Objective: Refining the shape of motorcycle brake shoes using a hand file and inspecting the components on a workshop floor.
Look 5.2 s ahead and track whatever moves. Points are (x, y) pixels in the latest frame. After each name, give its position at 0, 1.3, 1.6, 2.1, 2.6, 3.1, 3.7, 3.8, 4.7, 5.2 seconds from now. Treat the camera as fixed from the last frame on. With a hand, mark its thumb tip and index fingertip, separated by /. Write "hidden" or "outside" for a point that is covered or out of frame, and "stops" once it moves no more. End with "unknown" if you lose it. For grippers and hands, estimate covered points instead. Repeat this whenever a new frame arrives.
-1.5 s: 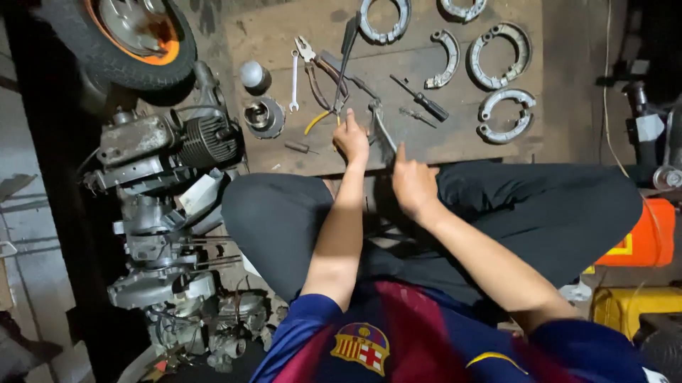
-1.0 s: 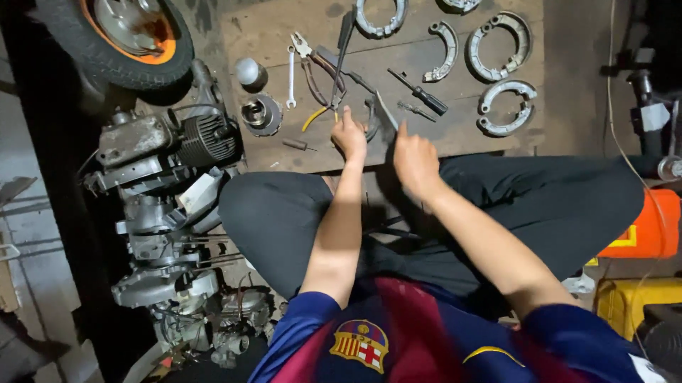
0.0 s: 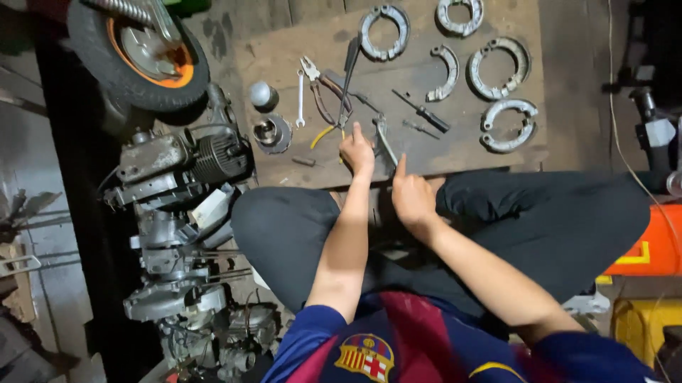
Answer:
red-handled wire brush: (393, 159) (397, 134) (395, 148) (393, 137) (392, 148) (393, 140) (396, 134) (393, 148) (388, 134) (428, 132)
left hand: (355, 124)/(370, 145) (350, 127)/(366, 147) (351, 127)/(366, 149) (354, 123)/(369, 145) (350, 123)/(365, 143) (348, 123)/(363, 142) (356, 122)/(369, 143) (357, 120)/(368, 140) (344, 123)/(359, 142) (360, 109)/(366, 140)
right hand: (407, 182)/(406, 157) (412, 154)/(409, 136) (407, 173)/(407, 150) (402, 158)/(405, 136) (403, 169)/(406, 145) (405, 160)/(405, 136) (410, 156)/(407, 134) (407, 170)/(407, 147) (400, 151)/(400, 132) (435, 146)/(428, 145)

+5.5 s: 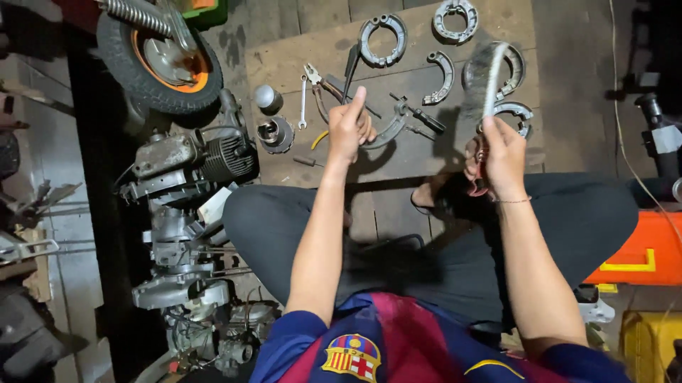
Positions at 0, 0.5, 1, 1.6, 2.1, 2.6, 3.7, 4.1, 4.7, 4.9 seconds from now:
curved metal brake shoe: (388, 133) (400, 161) (418, 158) (385, 97) (383, 151) (393, 132) (328, 173) (355, 180) (386, 202) (374, 213)
red-handled wire brush: (487, 104) (465, 120) (472, 117) (497, 101) (513, 107) (512, 107) (456, 122) (431, 110) (432, 113) (382, 127)
left hand: (359, 88)/(357, 133) (354, 84)/(351, 137) (388, 96)/(375, 156) (307, 77)/(318, 109) (428, 168)/(412, 173) (347, 87)/(362, 133) (240, 108)/(265, 167) (276, 119)/(292, 174) (372, 187)/(388, 162) (368, 173)/(393, 168)
right hand: (491, 118)/(480, 130) (459, 132)/(452, 146) (462, 131)/(458, 148) (487, 111)/(467, 123) (505, 113)/(483, 126) (502, 113)/(481, 125) (433, 170)/(440, 165) (392, 161)/(410, 154) (408, 174)/(425, 164) (386, 187)/(386, 162)

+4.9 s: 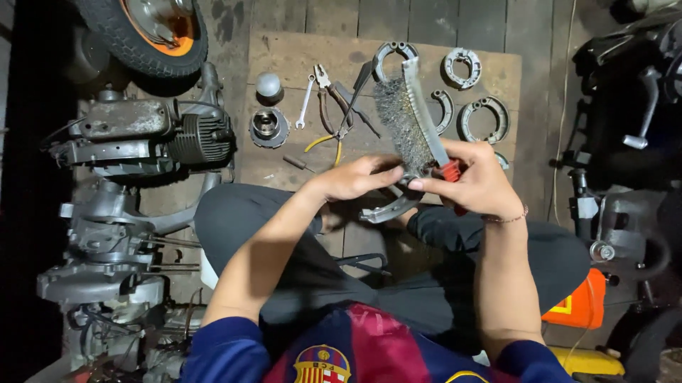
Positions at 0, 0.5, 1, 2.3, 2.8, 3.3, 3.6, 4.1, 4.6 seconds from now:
curved metal brake shoe: (396, 207) (430, 133) (424, 157) (382, 160) (387, 156) (383, 160) (380, 160) (386, 154) (386, 134)
red-handled wire brush: (424, 128) (559, 110) (573, 131) (458, 153) (461, 153) (460, 155) (472, 150) (473, 146) (494, 130)
left hand: (399, 169)/(415, 169) (399, 123)/(405, 101) (406, 141)/(404, 137) (378, 146)/(368, 169) (382, 146)/(372, 177) (380, 145)/(370, 173) (379, 146)/(370, 172) (382, 145)/(371, 169) (381, 137)/(373, 163)
right hand: (416, 184)/(421, 160) (484, 149)/(490, 156) (436, 174)/(446, 176) (409, 184)/(409, 166) (413, 185)/(412, 169) (411, 183)/(411, 168) (411, 184)/(412, 169) (413, 184)/(412, 166) (437, 167)/(441, 150)

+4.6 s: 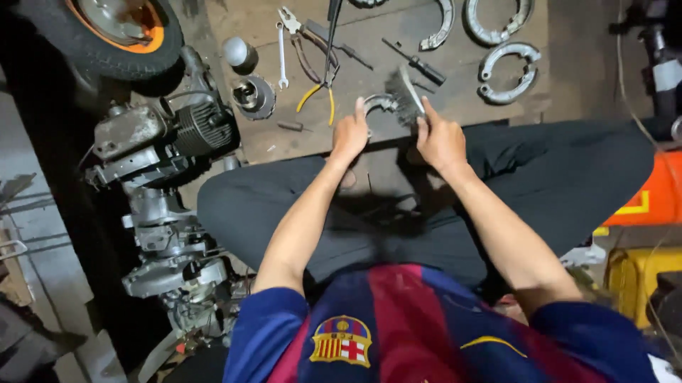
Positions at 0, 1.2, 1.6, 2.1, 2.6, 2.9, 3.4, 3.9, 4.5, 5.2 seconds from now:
curved metal brake shoe: (371, 103) (301, 63) (300, 67) (311, 43) (374, 21) (387, 26) (393, 20) (416, 22) (403, 29) (396, 20)
red-handled wire brush: (417, 104) (345, 118) (404, 126) stops
small thin metal wire brush: hidden (415, 106) (415, 107) (451, 75) outside (482, 7) (457, 22) outside outside outside
left hand: (363, 109)/(366, 137) (271, 84)/(322, 118) (272, 85)/(317, 123) (284, 63)/(324, 102) (350, 60)/(401, 76) (363, 66)/(406, 71) (377, 68)/(403, 69) (396, 67)/(419, 82) (402, 65)/(397, 50) (392, 61)/(403, 62)
right hand: (433, 127)/(435, 107) (406, 134)/(419, 108) (427, 114)/(435, 107) (450, 57)/(459, 51) outside (506, 9)/outside (459, 32)/(460, 7) (470, 24)/(467, 14) outside outside

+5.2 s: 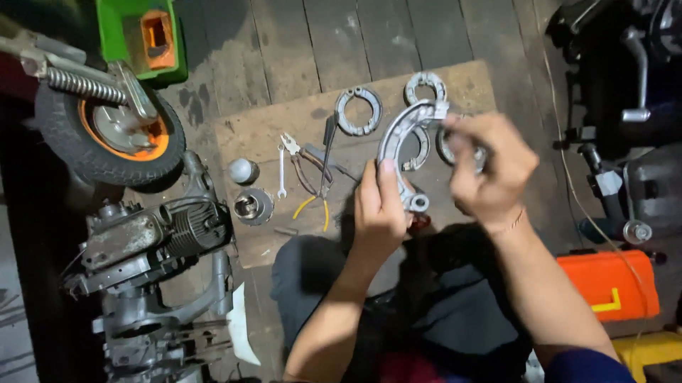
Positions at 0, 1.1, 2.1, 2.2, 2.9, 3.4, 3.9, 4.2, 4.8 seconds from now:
curved metal brake shoe: (393, 136) (395, 150) (377, 148) (377, 150) (376, 145) (378, 143) (376, 142) (378, 141) (375, 149)
small thin metal wire brush: (458, 129) (469, 137) (418, 168) (424, 165) (403, 177) (424, 159) (434, 137) (428, 145) (405, 179)
left hand: (391, 166)/(400, 167) (387, 167)/(400, 200) (366, 157)/(380, 194) (371, 157)/(382, 195) (368, 153)/(380, 182) (372, 156)/(382, 186) (377, 154)/(379, 192) (372, 153)/(381, 190) (372, 156)/(380, 186)
right hand: (460, 123)/(452, 121) (486, 142)/(473, 136) (417, 174)/(414, 161) (432, 160)/(426, 143) (416, 152)/(412, 158) (418, 154)/(410, 155) (422, 148)/(412, 147) (418, 151)/(409, 152) (416, 152)/(409, 154)

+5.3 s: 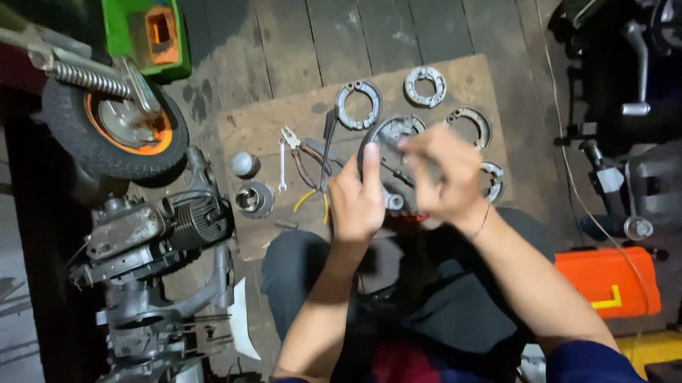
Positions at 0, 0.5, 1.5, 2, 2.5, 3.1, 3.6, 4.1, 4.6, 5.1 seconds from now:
curved metal brake shoe: (374, 138) (377, 135) (372, 143) (375, 140) (378, 137) (375, 147) (377, 141) (378, 137) (378, 132) (389, 143)
small thin metal wire brush: (408, 154) (422, 134) (420, 143) (405, 157) (409, 149) (407, 162) (408, 155) (408, 160) (432, 127) (491, 112)
left hand: (369, 146)/(376, 182) (368, 150)/(378, 182) (364, 148)/(378, 181) (367, 150)/(380, 180) (368, 152)/(376, 187) (369, 151)/(378, 188) (372, 149)/(380, 183) (361, 149)/(381, 173) (371, 149)/(386, 175) (373, 152)/(393, 189)
right hand: (411, 143)/(405, 150) (411, 146)/(404, 151) (427, 126)/(417, 127) (417, 134)/(413, 140) (417, 143)/(406, 147) (423, 133)/(415, 138) (424, 137)/(418, 146) (407, 155)/(397, 155) (414, 147)/(407, 140) (510, 111)/(487, 96)

